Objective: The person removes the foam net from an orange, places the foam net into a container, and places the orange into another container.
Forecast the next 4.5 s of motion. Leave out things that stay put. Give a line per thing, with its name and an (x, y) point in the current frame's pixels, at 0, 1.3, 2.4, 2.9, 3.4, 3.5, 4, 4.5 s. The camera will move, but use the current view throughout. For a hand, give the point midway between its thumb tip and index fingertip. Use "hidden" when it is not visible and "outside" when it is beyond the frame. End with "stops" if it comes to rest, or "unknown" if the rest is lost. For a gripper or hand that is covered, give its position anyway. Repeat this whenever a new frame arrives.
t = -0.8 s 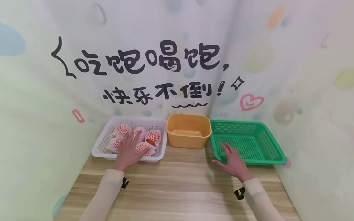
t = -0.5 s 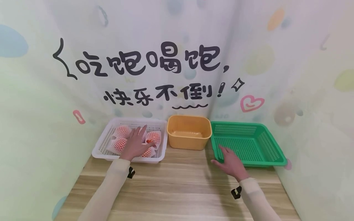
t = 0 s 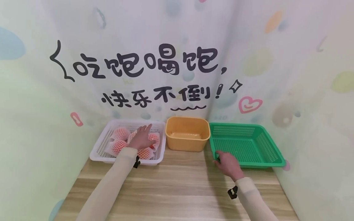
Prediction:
orange: (153, 141) (155, 140) (153, 133) (158, 138) (174, 151) (176, 155) (182, 166) (182, 172)
white foam net: (154, 140) (156, 140) (154, 133) (159, 137) (175, 150) (177, 154) (182, 166) (183, 173)
left hand: (153, 132) (156, 139) (154, 131) (160, 135) (175, 149) (178, 152) (182, 164) (180, 166)
right hand: (214, 157) (213, 159) (214, 158) (213, 156) (196, 151) (191, 152) (182, 161) (181, 170)

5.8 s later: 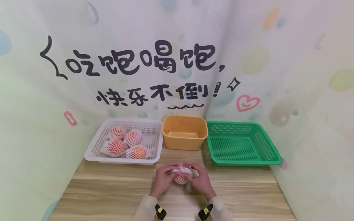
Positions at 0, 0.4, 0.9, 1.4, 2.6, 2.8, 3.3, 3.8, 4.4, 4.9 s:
white foam net: (181, 174) (182, 173) (181, 175) (181, 174) (183, 177) (184, 175) (183, 174) (182, 169) (176, 146) (172, 130)
left hand: (180, 170) (180, 169) (178, 170) (180, 169) (179, 170) (179, 169) (179, 166) (178, 161) (171, 138) (169, 123)
right hand: (183, 169) (183, 170) (184, 171) (182, 170) (185, 171) (184, 170) (181, 177) stops

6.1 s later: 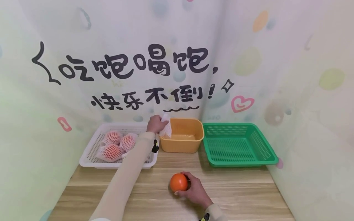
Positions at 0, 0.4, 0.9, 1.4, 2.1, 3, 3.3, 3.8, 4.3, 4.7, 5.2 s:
orange: (179, 183) (179, 183) (183, 180) (195, 169) (214, 147) (220, 132) (217, 133) (214, 136) (212, 139) stops
white foam net: (166, 127) (173, 136) stops
left hand: (165, 122) (162, 121) (163, 124) (172, 133) (199, 155) (215, 164) stops
right hand: (177, 182) (177, 182) (181, 178) (194, 167) (215, 145) (220, 130) (218, 131) (214, 136) (213, 138) (213, 136) (216, 132)

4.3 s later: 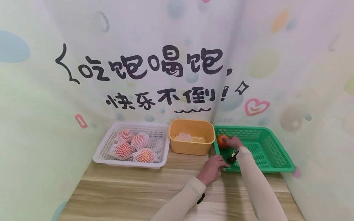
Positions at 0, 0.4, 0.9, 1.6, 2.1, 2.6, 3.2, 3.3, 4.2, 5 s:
white foam net: (144, 157) (144, 157) (144, 157) (144, 157) (144, 157) (144, 157) (144, 157) (144, 157) (149, 156) (151, 152)
left hand: (226, 166) (226, 166) (226, 167) (226, 167) (217, 159) (199, 149) (173, 142) (169, 142) (149, 157) (153, 151)
right hand: (224, 141) (224, 138) (227, 135) (228, 141) (225, 149) (220, 161) stops

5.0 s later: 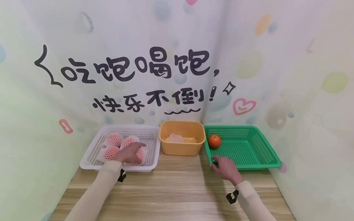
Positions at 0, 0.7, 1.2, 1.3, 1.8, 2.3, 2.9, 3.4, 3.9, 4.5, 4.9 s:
orange: (138, 155) (146, 148) (156, 148) (157, 150) (163, 153) (173, 160) (179, 171) (178, 174) (178, 177) stops
white foam net: (139, 155) (147, 147) (157, 148) (158, 149) (164, 152) (174, 160) (179, 171) (178, 174) stops
left hand: (144, 154) (152, 146) (161, 146) (163, 147) (170, 151) (178, 158) (182, 169) (179, 171) stops
right hand: (210, 162) (210, 162) (210, 162) (210, 162) (210, 161) (202, 157) (181, 166) (179, 168) (180, 169) stops

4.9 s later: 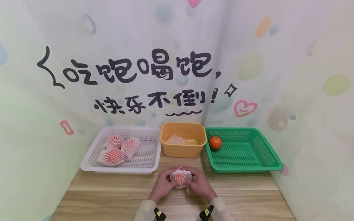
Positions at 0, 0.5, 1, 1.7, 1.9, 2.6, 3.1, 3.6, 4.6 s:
white foam net: (181, 177) (180, 179) (181, 178) (181, 178) (182, 177) (178, 170) (175, 155) (170, 137) (167, 131)
left hand: (181, 175) (180, 175) (179, 173) (177, 176) (178, 174) (175, 166) (171, 153) (166, 135) (165, 130)

